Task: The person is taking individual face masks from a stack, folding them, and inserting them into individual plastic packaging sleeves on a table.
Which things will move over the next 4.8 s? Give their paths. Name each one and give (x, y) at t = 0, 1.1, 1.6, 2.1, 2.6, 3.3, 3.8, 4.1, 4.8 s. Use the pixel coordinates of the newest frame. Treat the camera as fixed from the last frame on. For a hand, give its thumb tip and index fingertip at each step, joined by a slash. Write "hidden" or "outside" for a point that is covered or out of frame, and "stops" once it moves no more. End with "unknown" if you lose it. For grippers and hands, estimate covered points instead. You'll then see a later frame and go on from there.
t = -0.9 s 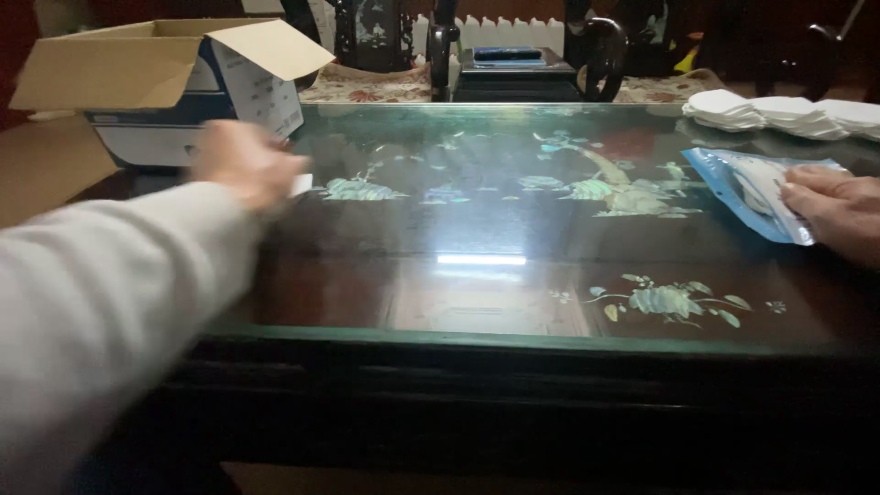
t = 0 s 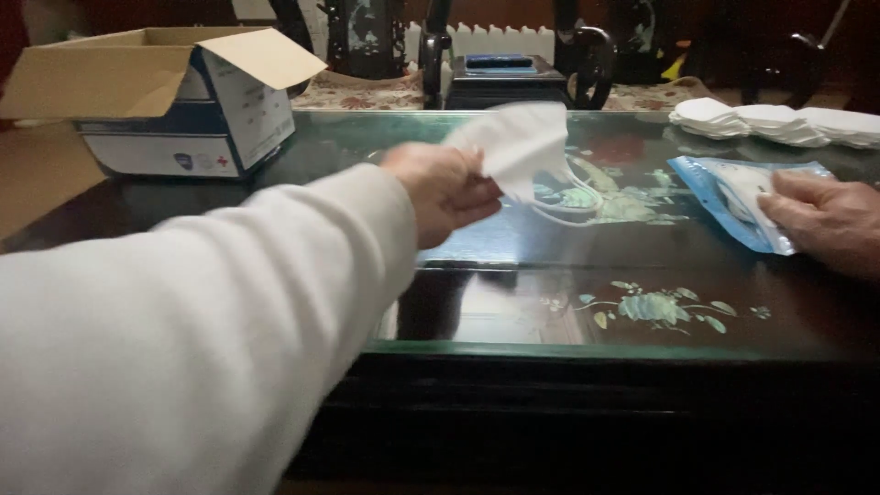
white folded face mask: (520, 148) (520, 178) (522, 178) (525, 196) (530, 206) (569, 205) (554, 195) hidden hidden
blue and white plastic mask pouch: (745, 201) hidden (759, 173) (759, 173) (735, 201) (598, 191) (565, 245) (565, 218) (569, 227)
left hand: (476, 156)/(471, 165) (509, 183)/(498, 199) (498, 193)/(495, 188) (488, 156)/(505, 172) (512, 190)/(521, 195) (551, 191)/(551, 199) (539, 190)/(559, 171) (546, 161)/(559, 181) (522, 235)/(519, 225)
right hand: (759, 195)/(774, 177) (533, 189)/(528, 193) (545, 185)/(539, 189) (544, 190)/(541, 182) (702, 189)/(749, 162) (608, 175)/(606, 190) (565, 181)/(572, 207) (572, 166)/(596, 154) (567, 206)/(564, 181)

